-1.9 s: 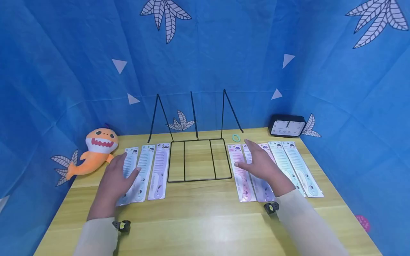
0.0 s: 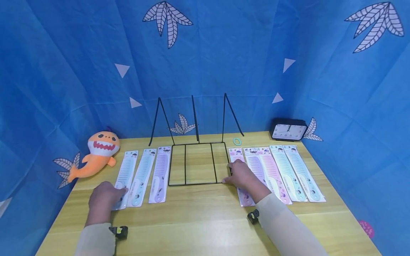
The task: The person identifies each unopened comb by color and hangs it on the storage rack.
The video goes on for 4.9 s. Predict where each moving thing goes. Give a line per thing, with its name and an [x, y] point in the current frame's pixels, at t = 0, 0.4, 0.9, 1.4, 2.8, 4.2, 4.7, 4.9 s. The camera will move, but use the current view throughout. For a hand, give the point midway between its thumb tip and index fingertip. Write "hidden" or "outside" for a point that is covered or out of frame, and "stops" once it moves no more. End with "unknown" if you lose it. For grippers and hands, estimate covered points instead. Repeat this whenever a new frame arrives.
packaged light blue comb: [125, 178] [123, 179] [122, 175] [118, 153] [181, 162] [196, 161] stops
left hand: [122, 192] [117, 191] [115, 181] [119, 167] [180, 174] [194, 172] stops

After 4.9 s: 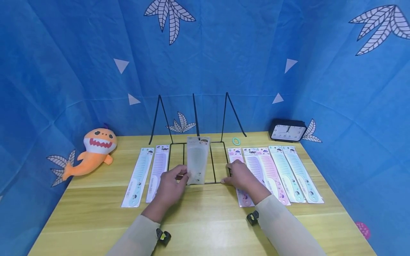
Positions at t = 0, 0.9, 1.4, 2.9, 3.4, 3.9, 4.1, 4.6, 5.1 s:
packaged light blue comb: [197, 161] [197, 147] [196, 136] [194, 123] stops
left hand: [193, 171] [194, 160] [193, 149] [191, 137] [191, 137] [190, 137] [189, 136] [179, 145] [147, 166]

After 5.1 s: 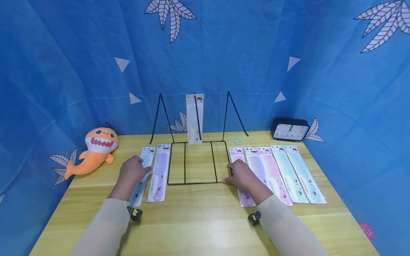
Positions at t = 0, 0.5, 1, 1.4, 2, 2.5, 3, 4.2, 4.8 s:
packaged light blue comb: [143, 174] [141, 174] [139, 175] [136, 176] [125, 146] [133, 154] [166, 165] [201, 168] [201, 164]
left hand: [148, 165] [141, 175] [138, 174] [136, 171] [128, 147] [138, 155] [164, 168] [195, 173] [195, 168]

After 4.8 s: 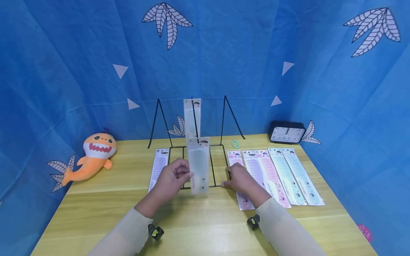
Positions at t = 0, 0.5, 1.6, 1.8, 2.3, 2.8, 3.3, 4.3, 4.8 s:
packaged light blue comb: [199, 166] [196, 156] [195, 139] [194, 135] [192, 131] stops
packaged purple comb: [158, 170] [158, 170] [158, 170] [158, 170] [158, 170] [158, 170] [158, 170] [156, 177] [150, 177]
left hand: [193, 171] [191, 161] [190, 141] [189, 139] [189, 136] [189, 136] [188, 137] [159, 172] [154, 172]

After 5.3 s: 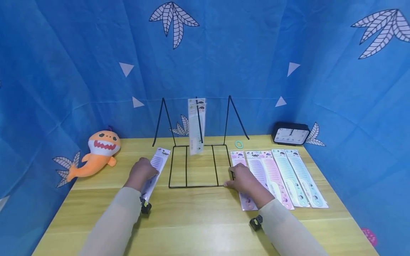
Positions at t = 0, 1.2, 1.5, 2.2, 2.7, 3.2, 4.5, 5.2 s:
packaged purple comb: [154, 174] [152, 156] [147, 152] [151, 168] [160, 171] [162, 168] [165, 143] [167, 133]
left hand: [153, 169] [146, 150] [143, 147] [147, 165] [156, 169] [157, 166] [161, 141] [162, 130]

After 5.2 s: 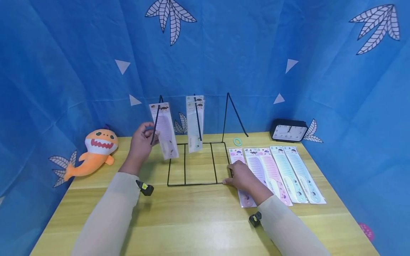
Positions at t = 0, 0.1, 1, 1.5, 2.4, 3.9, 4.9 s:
left hand: [160, 129] [160, 127] [158, 122] [158, 124] [174, 171] stops

